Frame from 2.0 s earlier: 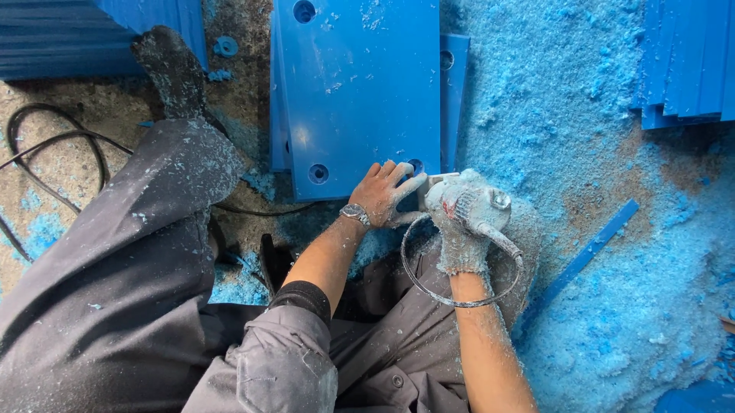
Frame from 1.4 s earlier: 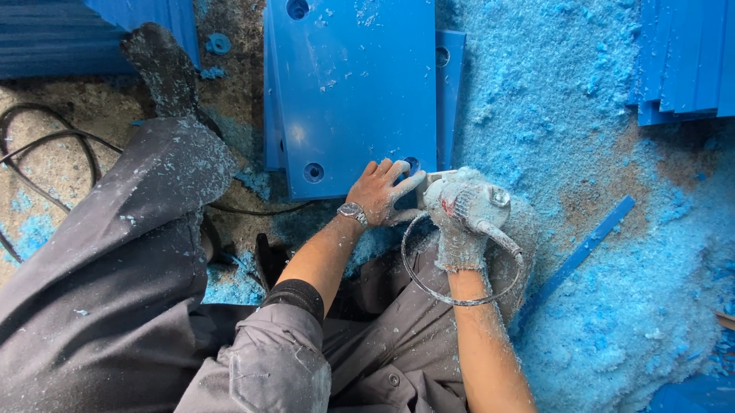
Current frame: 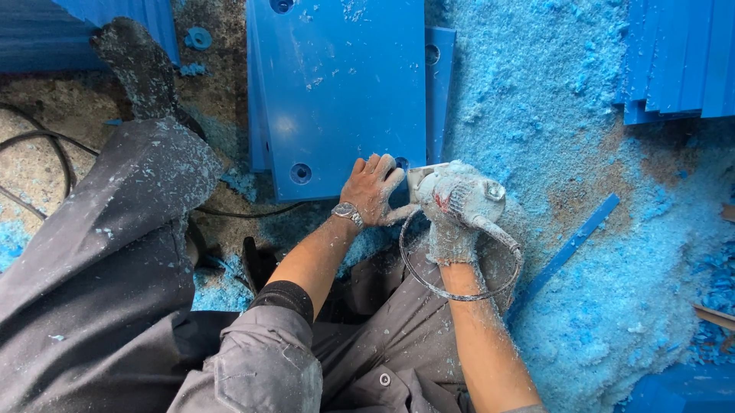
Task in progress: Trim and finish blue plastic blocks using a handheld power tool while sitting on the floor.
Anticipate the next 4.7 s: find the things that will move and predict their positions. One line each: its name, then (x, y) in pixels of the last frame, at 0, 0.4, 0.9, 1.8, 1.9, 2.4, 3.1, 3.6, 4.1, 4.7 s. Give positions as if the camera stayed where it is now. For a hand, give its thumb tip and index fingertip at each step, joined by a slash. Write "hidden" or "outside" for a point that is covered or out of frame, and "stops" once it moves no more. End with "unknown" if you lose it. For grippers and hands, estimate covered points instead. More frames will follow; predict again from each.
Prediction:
handheld corded trim router: (462, 195) (463, 191) (463, 189) (463, 179) (463, 178) (463, 172) (466, 164) (469, 159) (471, 150) (473, 140)
left hand: (414, 211)/(396, 177) (414, 206)/(398, 176) (413, 203)/(397, 177) (412, 192)/(396, 181) (412, 192)/(397, 182) (408, 191)/(399, 181) (411, 185)/(401, 181) (414, 192)/(403, 178) stops
right hand: (437, 209)/(440, 191) (439, 209)/(441, 193) (442, 211)/(442, 197) (435, 197)/(436, 185) (433, 194)/(435, 182) (433, 193)/(432, 177) (431, 183)/(430, 172) (439, 174)/(440, 164) (431, 167)/(436, 157) (434, 158)/(440, 143)

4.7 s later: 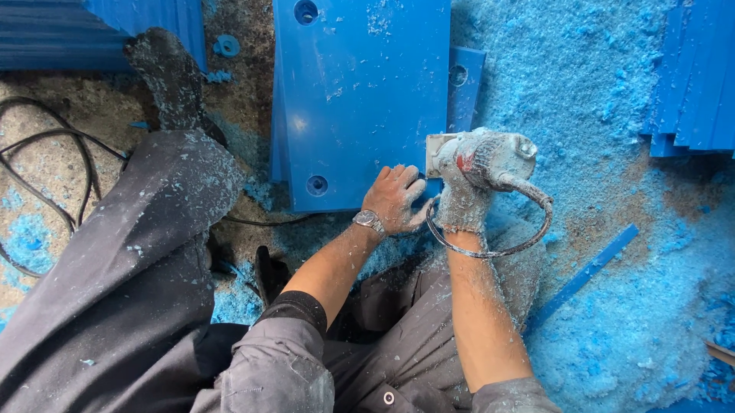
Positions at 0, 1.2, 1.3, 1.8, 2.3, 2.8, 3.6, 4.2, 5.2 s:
handheld corded trim router: (487, 158) (489, 139) (489, 138) (491, 129) (491, 119) (494, 108) (498, 92) (500, 82) (504, 61)
right hand: (447, 173)/(454, 158) (441, 150)/(461, 138) (443, 150)/(464, 136) (446, 144)/(470, 128) (445, 133)/(474, 113) (447, 123)/(480, 104) (449, 109)/(481, 91) (452, 98)/(487, 76) (456, 77)/(493, 54)

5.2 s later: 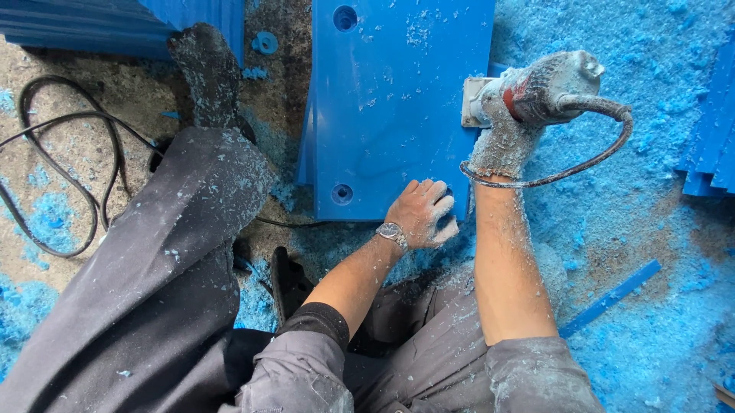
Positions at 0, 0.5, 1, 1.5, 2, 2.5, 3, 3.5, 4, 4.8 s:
handheld corded trim router: (537, 92) (540, 80) (544, 67) (547, 63) (495, 182) (487, 195) (511, 188) (505, 190) (511, 187) (515, 182)
blue plastic plate with holes: (400, 69) (398, 68) (399, 66) (401, 68) (380, 152) (376, 170) (385, 161) stops
left hand: (452, 224)/(445, 207) (451, 226)/(445, 206) (452, 227)/(446, 205) (446, 230)/(445, 209) (408, 311)/(415, 285) (406, 148)/(410, 98) (425, 124)/(430, 26) (425, 118)/(429, 21) stops
right hand: (487, 102)/(526, 83) (488, 91)/(528, 71) (492, 79)/(535, 59) (495, 76)/(536, 57) (461, 200)/(462, 185) (452, 206)/(460, 195) (469, 195)/(489, 178) (465, 196)/(485, 182) (466, 195)/(490, 179) (473, 204)/(494, 189)

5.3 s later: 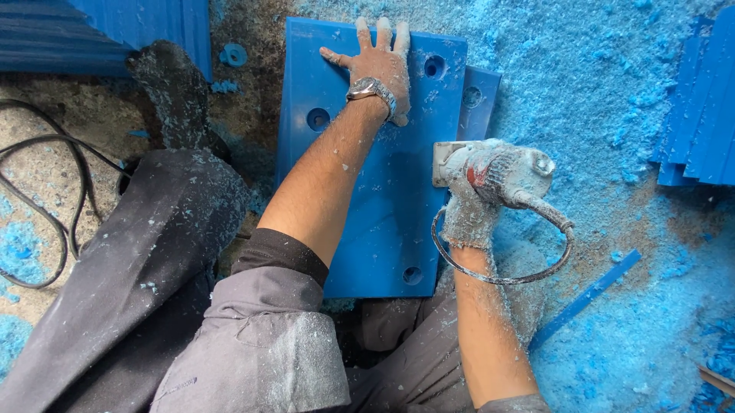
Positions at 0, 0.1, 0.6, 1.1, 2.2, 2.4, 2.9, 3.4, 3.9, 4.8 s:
handheld corded trim router: (498, 173) (498, 171) (500, 162) (502, 155) (510, 133) (512, 128) (515, 116) (521, 102) (525, 90) (533, 66)
left hand: (406, 118)/(404, 22) (406, 118)/(404, 22) (407, 118)/(404, 21) (408, 119)/(405, 21) (408, 116)/(406, 18) (407, 114)/(407, 17) (410, 117)/(408, 16) (413, 112)/(410, 12) (412, 112)/(410, 10) (411, 101)/(411, 8)
right hand: (452, 183)/(471, 166) (452, 181)/(471, 164) (453, 172)/(477, 153) (456, 166)/(483, 148) (459, 145)/(494, 124) (460, 141)/(495, 119) (463, 129)/(497, 106) (468, 118)/(503, 95) (468, 106)/(503, 77) (476, 83)/(518, 59)

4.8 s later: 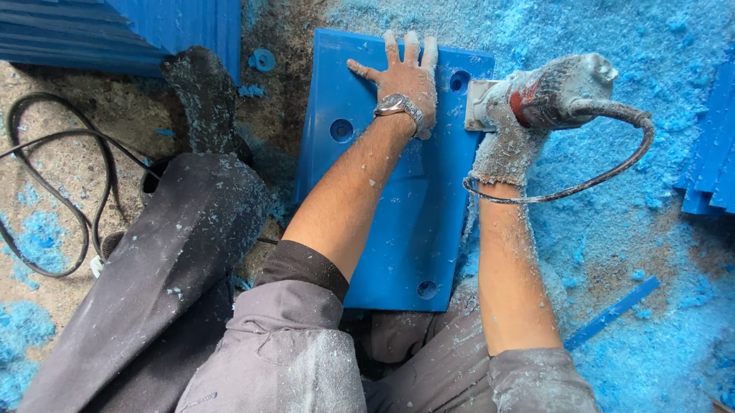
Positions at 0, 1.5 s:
handheld corded trim router: (549, 95) (564, 61)
right hand: (492, 109)/(534, 88) (506, 74)/(545, 53)

